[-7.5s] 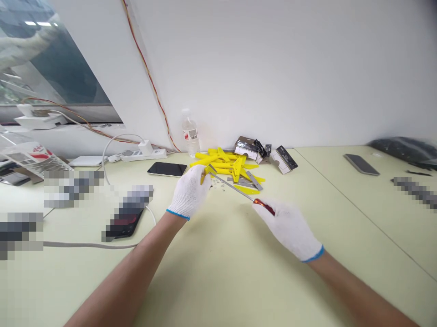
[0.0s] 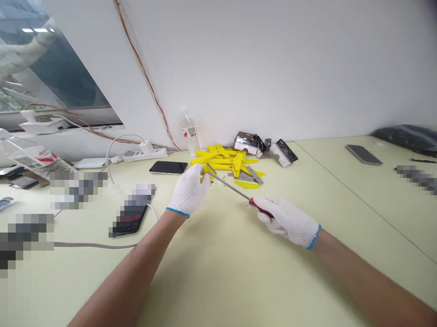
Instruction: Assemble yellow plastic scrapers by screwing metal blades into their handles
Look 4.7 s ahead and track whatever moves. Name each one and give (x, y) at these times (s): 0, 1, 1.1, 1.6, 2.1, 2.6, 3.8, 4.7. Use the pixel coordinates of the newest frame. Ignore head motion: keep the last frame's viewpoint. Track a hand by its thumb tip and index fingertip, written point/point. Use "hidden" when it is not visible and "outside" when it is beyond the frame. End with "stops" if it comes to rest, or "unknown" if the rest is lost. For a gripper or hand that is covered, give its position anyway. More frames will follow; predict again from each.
red-handled screwdriver: (249, 199) (250, 194) (249, 195) (246, 197) (249, 191) (250, 196) (247, 192) (247, 218)
yellow plastic scraper: (205, 171) (204, 171) (204, 170) (205, 169) (205, 167) (207, 169) (202, 165) (195, 177)
left hand: (204, 175)/(205, 177) (205, 176)/(210, 166) (204, 175)/(207, 169) (205, 172)/(205, 172) (204, 171)/(205, 173) (207, 174)/(207, 175) (200, 168)/(200, 164) (199, 158)/(200, 158)
right hand: (252, 199)/(254, 213) (253, 200)/(255, 202) (252, 200)/(255, 207) (251, 198)/(253, 211) (251, 197)/(257, 201) (252, 198)/(266, 211) (253, 196)/(262, 211) (280, 158)/(292, 156)

